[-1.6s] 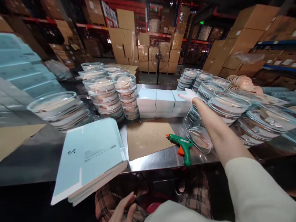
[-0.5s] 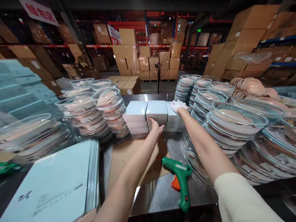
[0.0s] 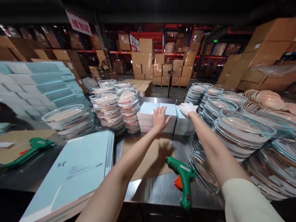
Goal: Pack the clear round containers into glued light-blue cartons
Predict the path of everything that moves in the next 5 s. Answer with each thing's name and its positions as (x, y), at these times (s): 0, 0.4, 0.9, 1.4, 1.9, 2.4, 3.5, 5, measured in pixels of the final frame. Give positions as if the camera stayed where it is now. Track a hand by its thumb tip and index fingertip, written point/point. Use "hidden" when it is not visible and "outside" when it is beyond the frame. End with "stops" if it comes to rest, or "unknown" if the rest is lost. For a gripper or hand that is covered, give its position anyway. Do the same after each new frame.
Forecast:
green hot glue gun: (184, 173) (184, 173) (184, 173) (184, 173) (184, 173) (184, 173) (184, 173) outside
light-blue carton: (74, 173) (74, 173) (74, 173) (19, 184) outside outside outside outside
left hand: (171, 117)/(166, 108) (167, 119)/(168, 115) (158, 146)/(158, 130) (9, 205)/(2, 199) outside outside outside outside/(144, 213)
right hand: (179, 105)/(180, 106) (178, 109)/(182, 108) (175, 110)/(174, 105) (164, 207)/(156, 190) (165, 215)/(162, 204) outside outside/(172, 204) outside

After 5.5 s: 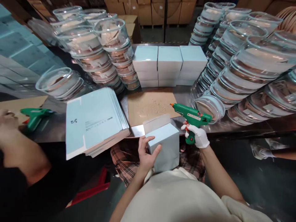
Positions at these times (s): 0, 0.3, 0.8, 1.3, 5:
green hot glue gun: (193, 117) (185, 131) (191, 127) (184, 114) (186, 108)
clear round container: (210, 108) (210, 108) (210, 108) (210, 108) (162, 130)
right hand: (186, 127)/(184, 129) (179, 142)/(180, 138) (185, 136)/(188, 137) (183, 114)/(187, 119) (175, 148)/(170, 135)

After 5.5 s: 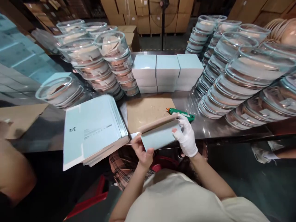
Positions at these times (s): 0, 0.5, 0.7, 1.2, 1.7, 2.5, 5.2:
green hot glue gun: (183, 115) (183, 118) (185, 120) (189, 140) (184, 140) (184, 119) (184, 119)
light-blue carton: (160, 134) (161, 138) (159, 143) (165, 153) (163, 151) (167, 154) (143, 53)
light-blue carton: (91, 129) (91, 129) (91, 129) (91, 129) (91, 129) (91, 129) (139, 132)
left hand: (150, 149)/(145, 137) (158, 154)/(149, 144) (155, 154)/(148, 146) (163, 145)/(159, 142) (160, 147)/(156, 143) (158, 148)/(154, 145) (114, 151)/(109, 140)
right hand: (170, 130)/(171, 121) (184, 130)/(188, 130) (189, 126)/(189, 129) (183, 152)/(182, 155) (180, 151)/(182, 147) (172, 131)/(170, 126) (166, 131)/(162, 119)

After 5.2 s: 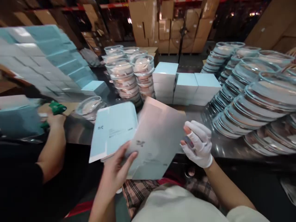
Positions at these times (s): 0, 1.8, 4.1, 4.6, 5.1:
light-blue carton: (155, 141) (181, 163) (172, 168) (175, 172) (175, 173)
right hand: (182, 143)/(182, 131) (194, 155)/(199, 145) (200, 134)/(199, 136) (187, 164)/(179, 152) (195, 149)/(193, 146)

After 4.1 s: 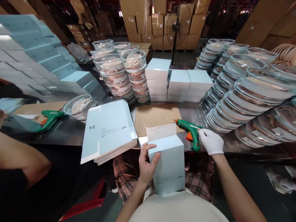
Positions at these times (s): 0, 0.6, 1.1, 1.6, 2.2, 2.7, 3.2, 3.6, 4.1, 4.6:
light-blue carton: (166, 162) (169, 165) (169, 166) (169, 143) (176, 146) (161, 142) (158, 131) (157, 132) (164, 134) (173, 137)
clear round container: (268, 85) (268, 85) (268, 85) (268, 85) (268, 85) (268, 85) (270, 79) (268, 85) (237, 119) (166, 139)
left hand: (158, 152)/(156, 147) (158, 153)/(150, 143) (154, 148)/(155, 148) unknown
right hand: (193, 128)/(193, 130) (180, 157)/(173, 146) (188, 142)/(186, 140) (193, 160)/(187, 156) (198, 147)/(201, 139) (214, 131)/(218, 103) (272, 57)/(266, 73) (248, 90)/(267, 74) (273, 73)/(253, 98) (210, 124)/(216, 115)

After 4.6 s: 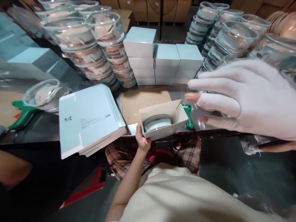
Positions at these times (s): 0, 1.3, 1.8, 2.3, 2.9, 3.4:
green hot glue gun: (188, 113) hidden (190, 119) (184, 115) (178, 112) (177, 110)
light-blue carton: (164, 121) (162, 128) (161, 139) (163, 140) (160, 142) (165, 147)
left hand: (147, 142)/(145, 121) (160, 138)/(150, 125) (159, 135)/(154, 130) (161, 137)/(155, 132) (154, 137)/(148, 133) (156, 137)/(144, 129)

